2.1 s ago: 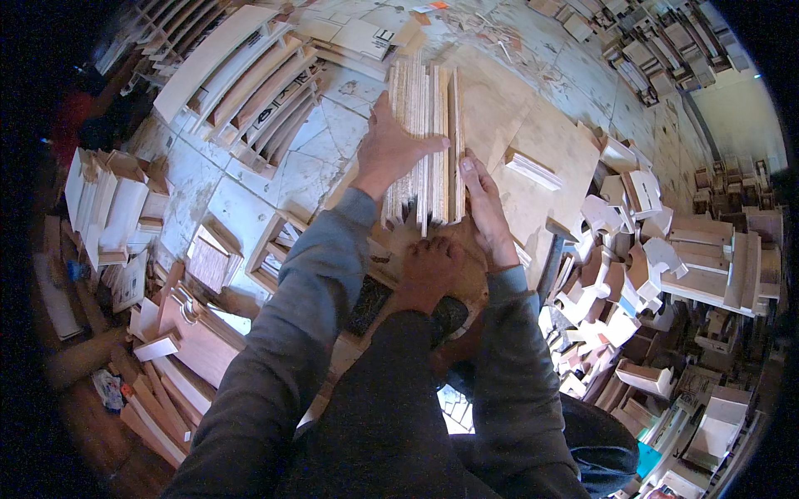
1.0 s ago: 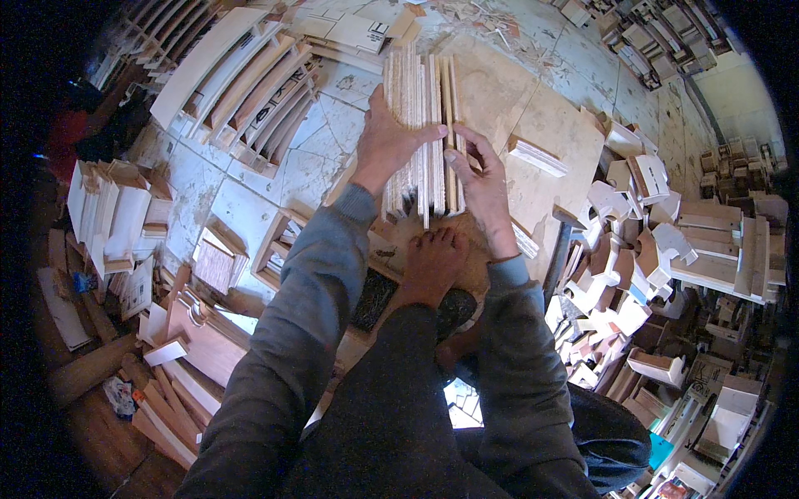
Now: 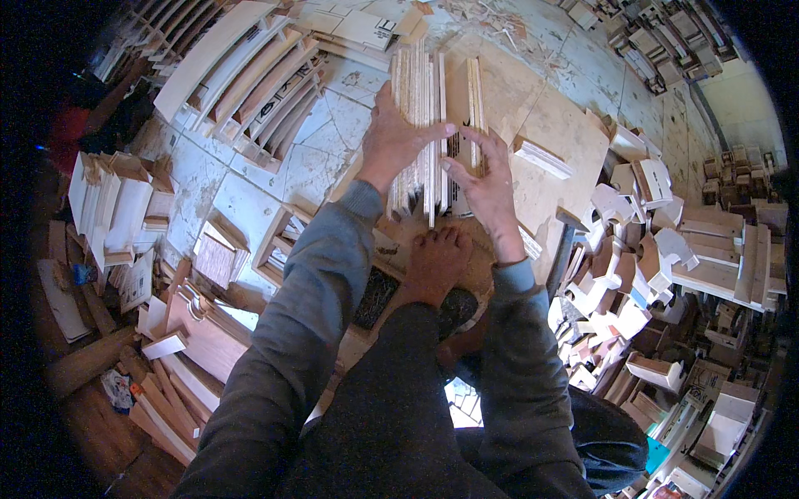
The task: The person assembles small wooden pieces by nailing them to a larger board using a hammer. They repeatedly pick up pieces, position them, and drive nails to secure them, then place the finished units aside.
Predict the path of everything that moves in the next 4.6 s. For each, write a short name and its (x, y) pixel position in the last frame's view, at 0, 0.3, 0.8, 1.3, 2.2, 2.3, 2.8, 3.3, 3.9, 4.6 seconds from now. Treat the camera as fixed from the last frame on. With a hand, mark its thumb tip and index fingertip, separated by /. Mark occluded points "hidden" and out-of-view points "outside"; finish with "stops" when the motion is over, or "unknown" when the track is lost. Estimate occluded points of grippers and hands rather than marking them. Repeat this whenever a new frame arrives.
stack of plywood panels: (427, 131) (426, 132) (424, 131) (437, 133) (442, 132) (442, 129) (446, 122) (443, 122) (435, 120) (430, 122)
left hand: (450, 130)/(390, 82) (451, 132)/(390, 83) (447, 124)/(389, 84) (448, 125)/(392, 81) (417, 102)/(387, 83) (417, 101)/(388, 82) (411, 101)/(390, 85) (405, 100)/(392, 87) (404, 101)/(398, 96) (396, 99)/(405, 103)
right hand: (460, 158)/(467, 129) (451, 160)/(465, 133) (443, 168)/(461, 134) (454, 170)/(464, 141) (444, 174)/(455, 148) (441, 175)/(452, 153) (443, 173)/(451, 151) (424, 178)/(436, 158) (420, 190)/(426, 169) (414, 195)/(425, 166)

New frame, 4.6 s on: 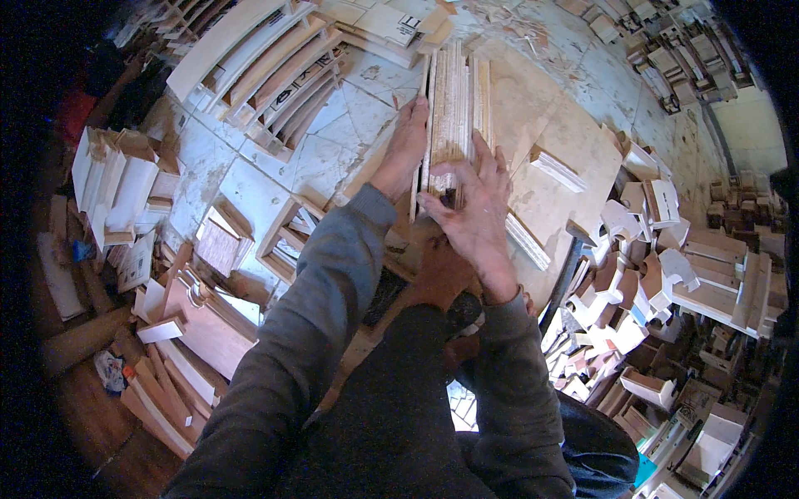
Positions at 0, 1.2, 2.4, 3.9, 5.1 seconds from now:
stack of plywood panels: (452, 125) (434, 154) (443, 185) stops
left hand: (419, 97)/(426, 102) (408, 120)/(426, 125) (287, 173)/(279, 160) (270, 157)/(258, 137) (267, 165)/(248, 134)
right hand: (431, 197)/(444, 169) (483, 185)/(487, 156) (476, 215)/(491, 183) (486, 193)/(489, 165) (481, 190)/(492, 162)

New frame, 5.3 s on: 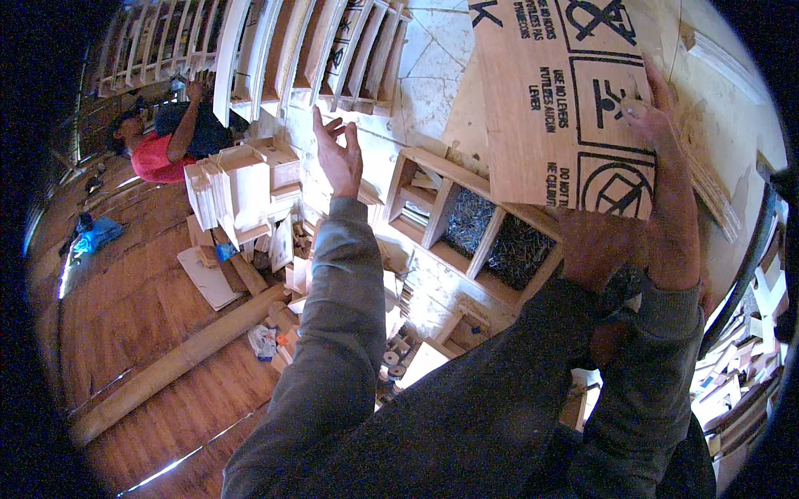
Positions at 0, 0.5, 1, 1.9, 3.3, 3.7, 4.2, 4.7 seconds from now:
stack of plywood panels: (566, 104) (566, 103) (566, 101) (558, 70) (559, 70) (531, 67) (412, 71) (443, 50)
left hand: (353, 125)/(315, 107) (352, 118)/(313, 99) (333, 110)/(289, 99) (338, 117)/(289, 101) (288, 98)/(263, 83) (469, 81)/(473, 52) (364, 69)/(384, 69) (461, 92)/(414, 44)
right hand: (630, 115)/(635, 63) (639, 87)/(636, 47) (640, 114)/(627, 66) (632, 110)/(632, 55) (632, 116)/(631, 58) (604, 121)/(607, 58) (403, 88)/(439, 65) (690, 170)/(674, 123)

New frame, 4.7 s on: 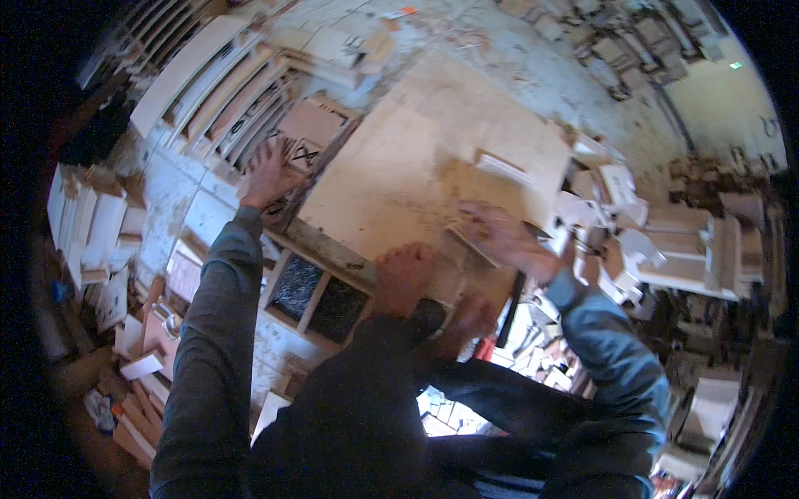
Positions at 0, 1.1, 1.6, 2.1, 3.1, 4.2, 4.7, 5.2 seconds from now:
stack of plywood panels: (303, 147) hidden (351, 163) stops
pale wooden strip: hidden hidden hidden hidden (508, 377) (554, 354) (555, 334) (566, 327)
reddish wooden strip: hidden (507, 401) (521, 377) (536, 349) (469, 338) stops
left hand: (304, 183)/(285, 136) (478, 140)/(498, 124) (408, 259)/(404, 250) (623, 261)/(616, 255) (501, 333)/(497, 324) (553, 338)/(548, 330) (556, 316)/(548, 313) (560, 309)/(553, 306)
right hand: (464, 231)/(455, 208) (543, 356)/(550, 354) (532, 353)/(543, 347) (526, 374)/(542, 369) (516, 382)/(522, 380) (541, 380)/(566, 370) (541, 424)/(551, 415) (532, 434)/(535, 429)

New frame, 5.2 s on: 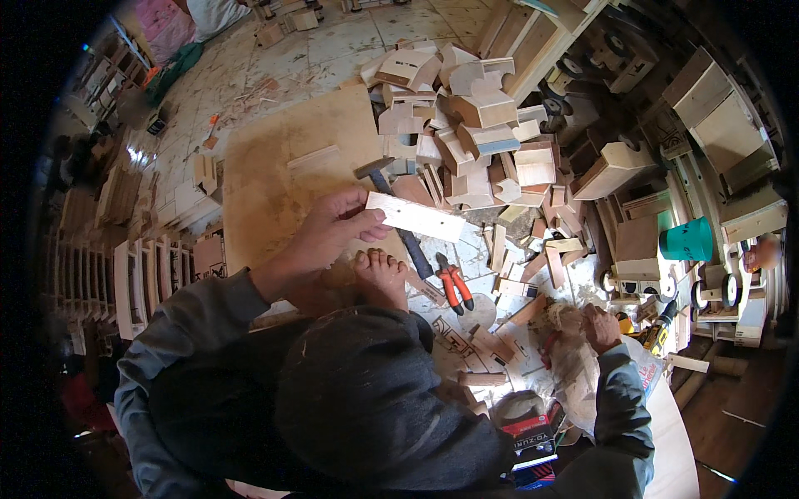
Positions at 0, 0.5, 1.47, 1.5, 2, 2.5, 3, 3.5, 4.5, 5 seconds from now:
single plywood panel with printed back: hidden hidden hidden hidden hidden hidden (210, 286) (210, 286) (184, 220) (223, 207)
pale wooden strip: (416, 217) (414, 185) (416, 129) (405, 133) (396, 144) (318, 159) (359, 180) (398, 168) (415, 166) (370, 168)
wooden glue spreader stick: hidden (612, 305) (527, 186) (512, 187) (511, 195) (592, 307) hidden hidden hidden hidden
left hand: (379, 213)/(385, 214) (374, 189)/(380, 189) (383, 154)/(375, 134) (381, 154)/(373, 134) (339, 160)/(333, 148) (275, 184)/(283, 179) (352, 199)/(343, 197) (250, 264)/(224, 256) (180, 255)/(216, 219) (229, 243)/(235, 235)
right hand: (585, 319)/(585, 312) (632, 316)/(627, 314) (546, 273)/(572, 247) (536, 273)/(563, 248) (532, 266)/(551, 243) (588, 321)/(595, 313) (455, 235)/(452, 212) (414, 174)/(412, 183) (434, 189)/(431, 182) (391, 182)/(391, 178)

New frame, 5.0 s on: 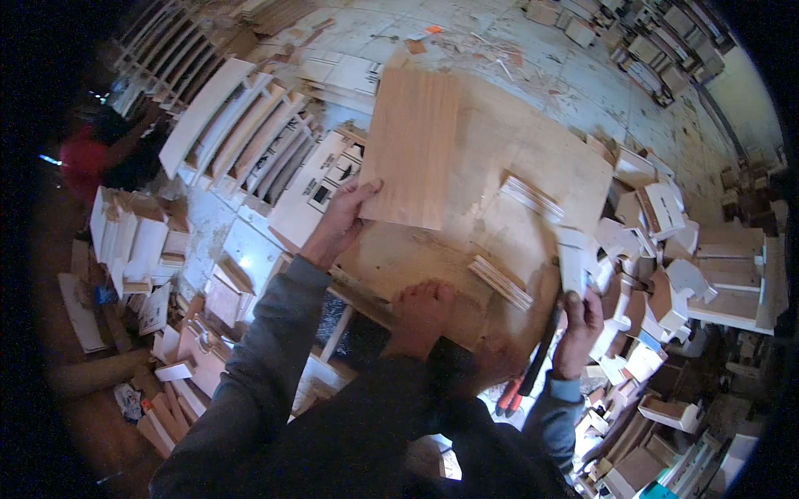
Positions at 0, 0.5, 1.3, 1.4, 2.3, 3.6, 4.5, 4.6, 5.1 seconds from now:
single plywood panel with printed back: (409, 147) (523, 207) (520, 221) stops
pale wooden strip: (571, 264) (529, 285) (487, 281) (488, 281) (486, 279) hidden hidden hidden hidden
hammer with dark handle: (544, 343) (544, 343) (544, 343) (544, 343) (544, 343) (544, 343) (544, 343) (544, 343) (551, 316)
pinch of small nails: hidden hidden hidden hidden hidden hidden (316, 320) (310, 305) (370, 233)
left hand: (376, 184)/(385, 177) (491, 212)/(494, 208) (463, 273)/(477, 230) (461, 275)/(477, 233) (464, 273)/(482, 237) (463, 267)/(474, 245) (319, 315)/(318, 311) (319, 301)/(319, 299) (381, 239)/(376, 238)
right hand: (576, 298)/(577, 291) (536, 298)/(536, 284) (511, 301)/(539, 269) (515, 300)/(543, 268) (593, 361)/(597, 339) (523, 302)/(530, 284) (545, 339)/(561, 326) (544, 340)/(559, 325) (536, 342)/(556, 325)

